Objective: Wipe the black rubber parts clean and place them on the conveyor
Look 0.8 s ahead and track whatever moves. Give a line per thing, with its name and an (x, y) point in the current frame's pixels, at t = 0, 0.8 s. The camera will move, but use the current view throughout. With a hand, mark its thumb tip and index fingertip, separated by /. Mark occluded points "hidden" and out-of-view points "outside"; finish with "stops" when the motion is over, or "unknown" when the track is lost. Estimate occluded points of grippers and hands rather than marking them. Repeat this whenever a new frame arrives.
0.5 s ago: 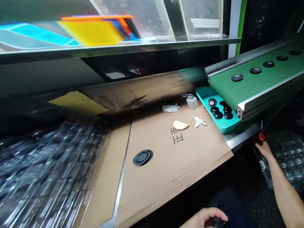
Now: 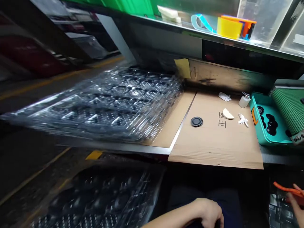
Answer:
orange-handled knife: (288, 189) (225, 204)
left hand: outside (211, 171)/(212, 172)
right hand: (289, 194)/(290, 187) (228, 214)/(231, 219)

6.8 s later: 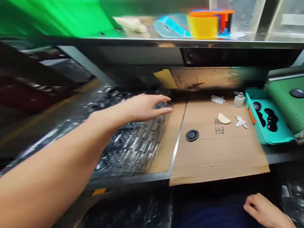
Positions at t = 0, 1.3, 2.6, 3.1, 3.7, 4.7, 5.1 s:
cream half-round sponge: (224, 118) hidden (213, 117) (215, 116) (225, 109) (212, 121) (216, 114)
round black rubber part: (297, 93) (250, 98) (211, 115) (212, 118) stops
left hand: (173, 109)/(170, 99) (257, 95)/(250, 95) (211, 114)/(215, 110) (211, 114)/(217, 111) stops
right hand: (243, 204)/(245, 210) (223, 122)/(221, 119) (213, 121)/(211, 115) (214, 121)/(212, 114) (223, 113)/(225, 105) (215, 119)/(213, 117) (216, 116)/(215, 114)

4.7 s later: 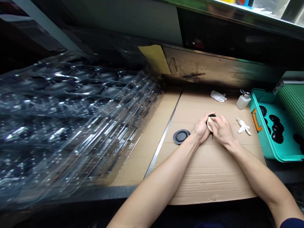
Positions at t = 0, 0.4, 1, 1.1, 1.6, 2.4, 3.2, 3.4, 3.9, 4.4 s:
cream half-round sponge: (210, 123) (215, 115) (224, 113) (225, 115) (222, 116) (218, 116) (221, 116) (223, 116) (221, 117) (219, 118)
round black rubber part: (212, 118) (211, 119) (211, 120) (208, 119) (217, 123) (213, 121) (212, 121) (211, 120) (195, 135) (200, 136)
left hand: (207, 113)/(215, 113) (207, 113)/(215, 112) (205, 114)/(213, 112) (202, 113)/(211, 111) (221, 126)/(212, 107) (209, 115)/(214, 110) (208, 115)/(216, 115) (208, 115)/(215, 115) (198, 135)/(194, 129) (199, 134)/(201, 132)
right hand: (213, 121)/(212, 118) (215, 117)/(214, 114) (224, 114)/(224, 110) (225, 115)/(226, 111) (222, 119)/(222, 116) (220, 116)/(221, 111) (222, 116)/(223, 115) (225, 115)/(225, 114) (223, 117)/(223, 115) (222, 117)/(222, 117)

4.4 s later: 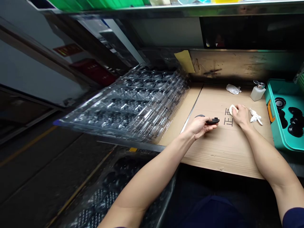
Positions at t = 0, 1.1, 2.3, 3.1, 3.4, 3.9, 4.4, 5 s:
small white cloth: (256, 117) (256, 117) hidden hidden hidden (243, 114) stops
round black rubber part: (212, 121) (197, 116) (223, 116) (226, 119) (227, 119) (214, 117) (198, 119) (201, 120)
left hand: (211, 119)/(214, 118) (199, 114)/(196, 113) (223, 105)/(228, 116) (226, 111)/(230, 116) (225, 110)/(229, 114) (216, 110)/(218, 111) (202, 113)/(198, 113) (201, 113)/(200, 113)
right hand: (234, 108)/(235, 109) (235, 107)/(236, 108) (228, 113)/(228, 118) (229, 116)/(229, 120) (231, 118)/(231, 121) (246, 106)/(246, 108) stops

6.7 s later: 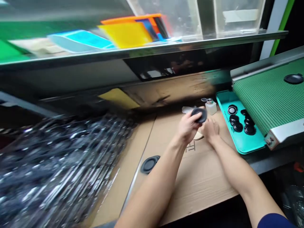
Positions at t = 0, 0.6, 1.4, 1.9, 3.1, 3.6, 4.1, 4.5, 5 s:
cream half-round sponge: (199, 136) (179, 133) (178, 135) (181, 128) (181, 132) (177, 129) (179, 126) (185, 130) (186, 141)
round black rubber part: (199, 115) (178, 133) (186, 129) (186, 132) (188, 130) (192, 130) (188, 132) (182, 133) (181, 131)
left hand: (202, 114)/(203, 110) (170, 126)/(178, 128) (177, 128)/(180, 126) (177, 126)/(181, 125) (178, 127)/(184, 123) (180, 125)/(187, 123) (180, 129)/(183, 126) (172, 130)/(179, 126) (170, 127)/(182, 125)
right hand: (202, 125)/(203, 122) (178, 139)/(178, 131) (179, 138)/(179, 132) (182, 134)/(184, 126) (183, 132)/(188, 123) (182, 131)/(184, 121) (183, 130)/(186, 123) (189, 128)/(191, 125) (203, 124)/(205, 122)

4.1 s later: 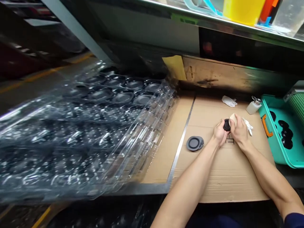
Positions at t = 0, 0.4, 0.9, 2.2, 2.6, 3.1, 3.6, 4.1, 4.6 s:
cream half-round sponge: (233, 119) (237, 125) (237, 136) (237, 136) (237, 136) hidden hidden hidden hidden
small white cloth: (248, 127) (248, 127) (243, 125) (259, 102) (264, 95) (238, 129) (235, 127) hidden hidden
round black rubber part: (227, 125) (223, 124) (225, 123) (228, 126) (226, 123) (229, 130) stops
left hand: (223, 120)/(229, 119) (217, 118)/(224, 117) (220, 116)/(231, 118) (224, 115)/(232, 121) (221, 114)/(230, 118) (227, 118)/(233, 131) (229, 118)/(233, 133) (228, 118)/(233, 133) (227, 118)/(232, 132)
right hand: (229, 123)/(231, 117) (233, 123)/(233, 120) (242, 122)/(241, 121) (261, 103)/(259, 102) (264, 94)/(263, 96) (233, 126)/(232, 127) stops

